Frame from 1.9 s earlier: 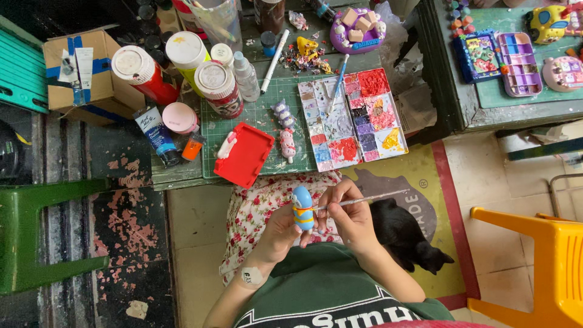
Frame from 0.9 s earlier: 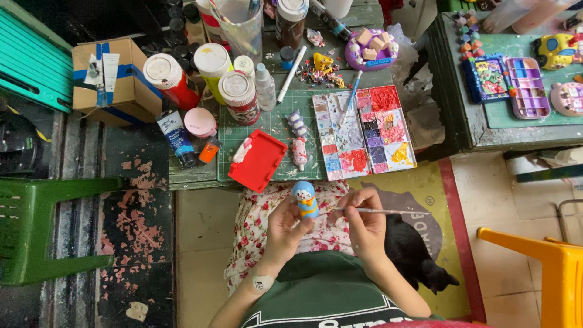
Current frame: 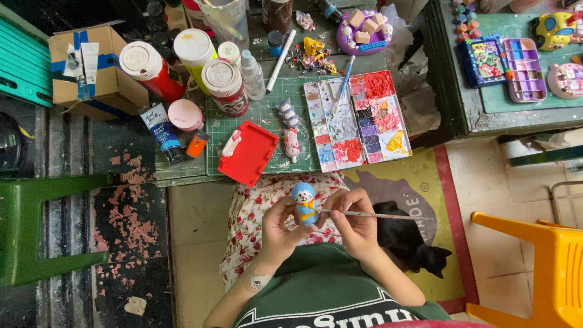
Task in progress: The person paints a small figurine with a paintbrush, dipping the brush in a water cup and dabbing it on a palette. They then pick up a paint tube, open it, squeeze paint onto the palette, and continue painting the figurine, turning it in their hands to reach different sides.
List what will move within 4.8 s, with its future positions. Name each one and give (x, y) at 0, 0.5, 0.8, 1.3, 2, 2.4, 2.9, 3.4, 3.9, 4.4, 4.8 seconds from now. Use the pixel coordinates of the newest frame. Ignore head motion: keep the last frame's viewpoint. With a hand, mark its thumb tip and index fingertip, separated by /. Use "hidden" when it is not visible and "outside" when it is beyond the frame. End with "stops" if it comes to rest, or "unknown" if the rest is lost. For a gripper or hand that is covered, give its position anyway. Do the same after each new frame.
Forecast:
blue and yellow figurine: (305, 203) (304, 203) (304, 204) (303, 192) (290, 180) (293, 173) (286, 84) (292, 82) (289, 83) (288, 76) (288, 76)
thin greyish paintbrush: (366, 214) (364, 212) (366, 212) (392, 196) (402, 197) (408, 190) (420, 187) (414, 182) (404, 187) (397, 178) (394, 169)
left hand: (315, 228)/(304, 204) (316, 227)/(302, 203) (317, 228)/(302, 203) (315, 207)/(296, 198) (301, 196)/(288, 186) (299, 189)/(291, 180) (294, 99)/(279, 92) (295, 101)/(281, 97) (290, 106)/(277, 95) (294, 113)/(274, 102) (259, 123)/(258, 112)
right hand: (333, 213)/(342, 208) (333, 211)/(340, 208) (334, 209)/(343, 206) (359, 184)/(365, 181) (368, 180)/(373, 176) (377, 176)/(380, 172) (386, 171)/(390, 167) (381, 168)/(384, 165) (365, 173)/(368, 169) (359, 168)/(363, 162) (371, 157)/(367, 152)

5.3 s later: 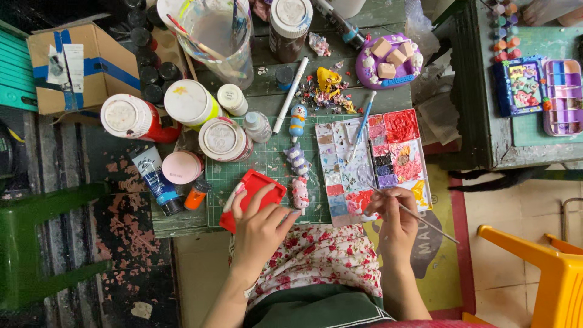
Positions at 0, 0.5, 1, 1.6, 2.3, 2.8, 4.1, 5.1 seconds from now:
thin greyish paintbrush: (415, 216) (423, 218) (422, 218) (417, 213) (403, 193) (422, 165) (244, 13) hidden
pink and white figurine: (300, 193) (300, 193) (303, 197) (296, 193) (266, 187) (310, 204) (301, 201) (301, 201)
left hand: (296, 213)/(287, 211) (306, 219)/(294, 175) (305, 217)/(297, 181) (303, 211)/(286, 176) (285, 198)/(246, 177) (326, 220)/(302, 179) (145, 135)/(123, 122) (212, 193)/(199, 175)
right hand: (392, 200)/(388, 194) (400, 200)/(399, 193) (400, 202)/(403, 198) (398, 204)/(401, 191) (420, 197)/(406, 189) (447, 169)/(429, 165) outside (276, 4)/outside

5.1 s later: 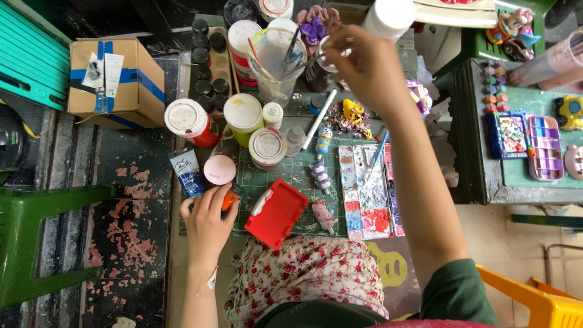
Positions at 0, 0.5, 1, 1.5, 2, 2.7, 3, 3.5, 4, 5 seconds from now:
blue paint tube: (189, 176) (189, 176) (189, 176) (191, 177) (196, 179) (197, 189) stops
silver and black paint tube: (364, 64) (364, 64) (364, 64) (364, 64) (364, 64) (421, 47) (391, 231) (430, 281) (454, 274) (436, 266)
black tube cap: hidden hidden hidden hidden hidden hidden (343, 234) (384, 282) (404, 270) (393, 264)
left hand: (236, 203)/(228, 185) (238, 200)/(224, 188) (243, 199)/(223, 178) (206, 188)/(177, 175) (210, 190)/(176, 174) (198, 207)/(178, 200) (344, 250)/(338, 219) (385, 296)/(375, 271) (365, 202)/(377, 190) (396, 227)/(407, 214)
right hand: (330, 51)/(330, 45) (370, 66)/(373, 48) (322, 63)/(341, 27) (352, 69)/(365, 47) (410, 84)/(404, 67) (409, 63)/(425, 49) (399, 227)/(384, 220) (459, 281)/(425, 262) (478, 272)/(448, 263) (455, 258)/(433, 256)

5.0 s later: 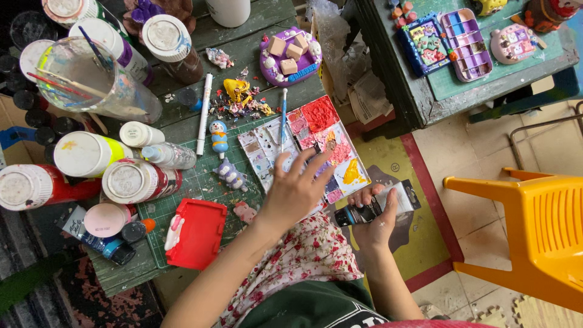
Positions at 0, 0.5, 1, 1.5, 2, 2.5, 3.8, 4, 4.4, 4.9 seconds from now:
silver and black paint tube: (378, 205) (369, 208) (395, 191) (386, 187) (374, 177) (375, 171) (366, 112) (361, 115) (352, 115) (351, 117)
black tube cap: (342, 218) (340, 223) (351, 198) (343, 201) (338, 199) (336, 197) (282, 190) (283, 191) (282, 193) (280, 195)
left hand: (326, 183)/(331, 167) (346, 236)/(333, 205) (360, 219)/(341, 193) (355, 212)/(347, 191) (346, 206)/(343, 201) (347, 206)/(343, 193) (292, 201)/(281, 177) (294, 202)/(282, 179) (293, 205)/(280, 181) (292, 206)/(279, 184)
right hand: (396, 189)/(376, 194) (392, 187)/(375, 196) (420, 183)/(400, 182) (408, 180)/(388, 178) (398, 162)/(379, 167) (360, 187)/(365, 168) (358, 122)/(364, 111) (355, 126)/(360, 115) (345, 128)/(352, 117) (348, 126)/(356, 117)

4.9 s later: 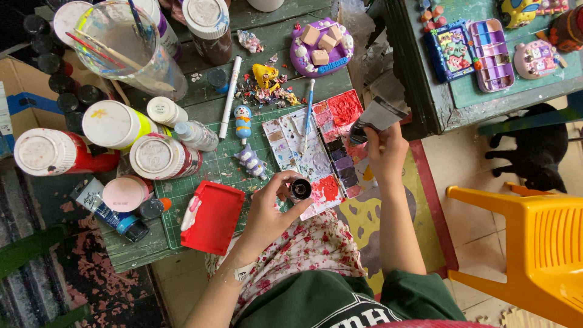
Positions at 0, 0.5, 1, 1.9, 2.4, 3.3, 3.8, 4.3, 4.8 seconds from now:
silver and black paint tube: (376, 118) (393, 113) (384, 116) (409, 120) (393, 135) (395, 140) (306, 161) (176, 182) (103, 212)
black tube cap: (300, 190) (297, 189) (301, 193) (302, 193) (303, 193) (302, 196) (298, 200) (193, 212) (130, 238)
left hand: (311, 201)/(299, 178) (308, 202)/(296, 179) (311, 204)/(299, 180) (313, 204)/(301, 182) (314, 206)/(301, 181) (312, 207)/(300, 184) (300, 215)/(304, 187) (202, 227)/(200, 195) (134, 249)/(137, 217)
right hand: (369, 127)/(377, 119) (384, 122)/(391, 111) (375, 125)/(385, 117) (409, 124)/(406, 121) (400, 135)/(395, 143) (395, 145)/(390, 149) (312, 182)/(310, 165) (225, 67)/(223, 49) (118, 18)/(101, 3)

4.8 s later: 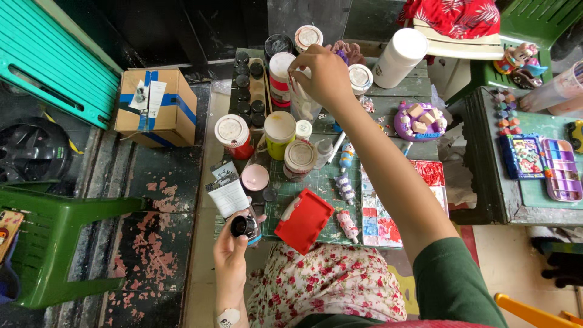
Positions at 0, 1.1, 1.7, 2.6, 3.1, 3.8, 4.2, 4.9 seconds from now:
silver and black paint tube: (230, 197) (231, 194) (235, 193) (253, 194) (300, 212) (315, 226) (319, 226) (320, 236)
black tube cap: (240, 225) (239, 222) (245, 220) (254, 220) (296, 236) (307, 248) (317, 252) (347, 270)
red paintbrush: hidden (315, 69) (349, 48) (457, 94) (486, 215) (485, 219) (471, 217) (431, 321)
left hand: (244, 234)/(246, 211) (243, 230)/(245, 209) (249, 228)/(250, 208) (245, 232)/(265, 209) (287, 245)/(305, 225) (295, 249)/(316, 238) (315, 264)/(326, 244) (356, 278)/(348, 251)
right hand: (297, 75)/(293, 65) (324, 36)/(335, 32) (388, 8)/(384, 8) (516, 73)/(482, 78) (528, 207)/(537, 204) (510, 198)/(522, 199) (478, 204)/(468, 203) (406, 304)/(418, 302)

